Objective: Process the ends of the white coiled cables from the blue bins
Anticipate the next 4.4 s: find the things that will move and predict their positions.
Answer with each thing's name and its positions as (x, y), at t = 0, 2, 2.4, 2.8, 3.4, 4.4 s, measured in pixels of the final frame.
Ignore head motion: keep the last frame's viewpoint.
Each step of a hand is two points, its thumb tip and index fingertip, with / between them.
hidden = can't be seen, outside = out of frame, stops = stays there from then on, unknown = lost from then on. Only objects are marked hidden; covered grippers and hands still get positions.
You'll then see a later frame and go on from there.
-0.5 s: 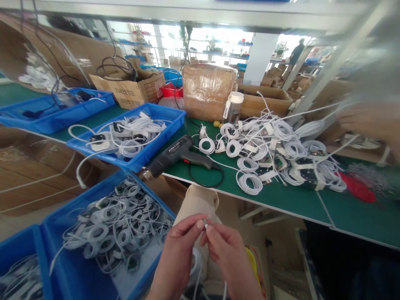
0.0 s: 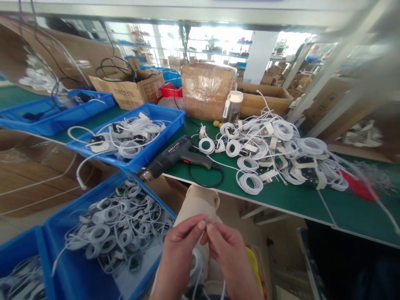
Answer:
white coiled cable: (196, 267) (216, 238) (193, 264) stops
right hand: (206, 224)/(206, 246) (215, 211)/(212, 228) (205, 221)/(200, 241) (202, 224)/(196, 242) (199, 227)/(193, 247) (202, 227)/(198, 244)

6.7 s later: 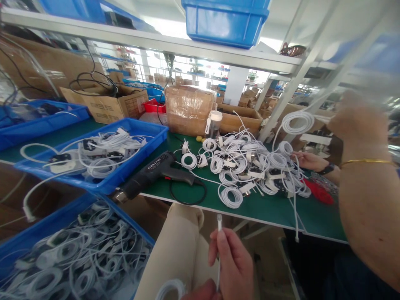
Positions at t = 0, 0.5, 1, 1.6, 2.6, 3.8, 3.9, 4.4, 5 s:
white coiled cable: (172, 289) (173, 292) (181, 296) (177, 299) outside (177, 298) stops
right hand: (221, 229)/(211, 241) (225, 230)/(215, 245) (209, 232)/(203, 249) (188, 249)/(187, 274) (183, 253)/(180, 266) (192, 253)/(190, 267) (192, 252)/(191, 268) (191, 246)/(189, 267) (194, 250)/(191, 268)

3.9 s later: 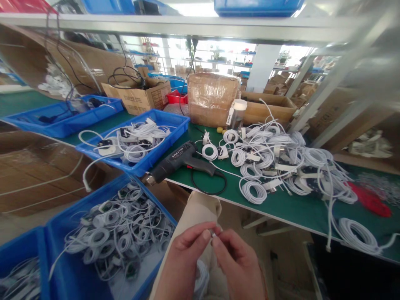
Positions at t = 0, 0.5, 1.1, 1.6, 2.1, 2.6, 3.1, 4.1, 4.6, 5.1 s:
white coiled cable: (202, 277) (200, 278) (201, 277) (201, 278) (201, 278) (200, 278) (201, 277) (247, 251) (242, 252) (208, 273)
right hand: (214, 239)/(212, 253) (214, 233)/(211, 252) (216, 238)/(212, 253) (214, 238)/(214, 257) (214, 240)/(218, 259) (213, 231)/(213, 254) (212, 237)/(211, 259) (253, 216)/(236, 229) (247, 213)/(230, 223) (230, 222)/(218, 236)

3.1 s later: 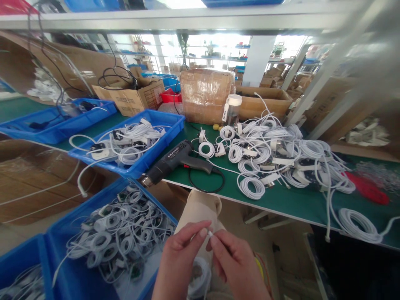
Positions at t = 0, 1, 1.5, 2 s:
white coiled cable: (199, 277) (245, 248) (240, 249) (206, 272)
right hand: (210, 236)/(210, 258) (250, 213)/(234, 226) (244, 210)/(227, 221) (227, 220)/(216, 234)

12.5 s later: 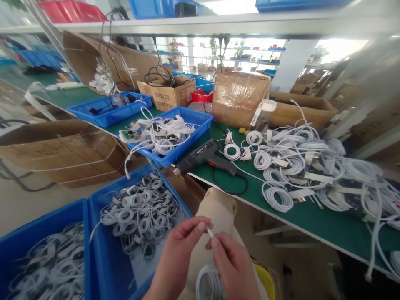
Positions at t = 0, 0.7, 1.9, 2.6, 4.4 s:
white coiled cable: (209, 283) (211, 283) (211, 280) (208, 281) (234, 272)
left hand: (206, 223)/(208, 223) (210, 227)/(211, 226) (211, 226)/(214, 225) (211, 229)/(216, 226) (224, 235)/(228, 239)
right hand: (210, 235)/(208, 255) (214, 235)/(209, 255) (218, 233)/(211, 247) (219, 228)/(214, 247) (246, 215)/(241, 234)

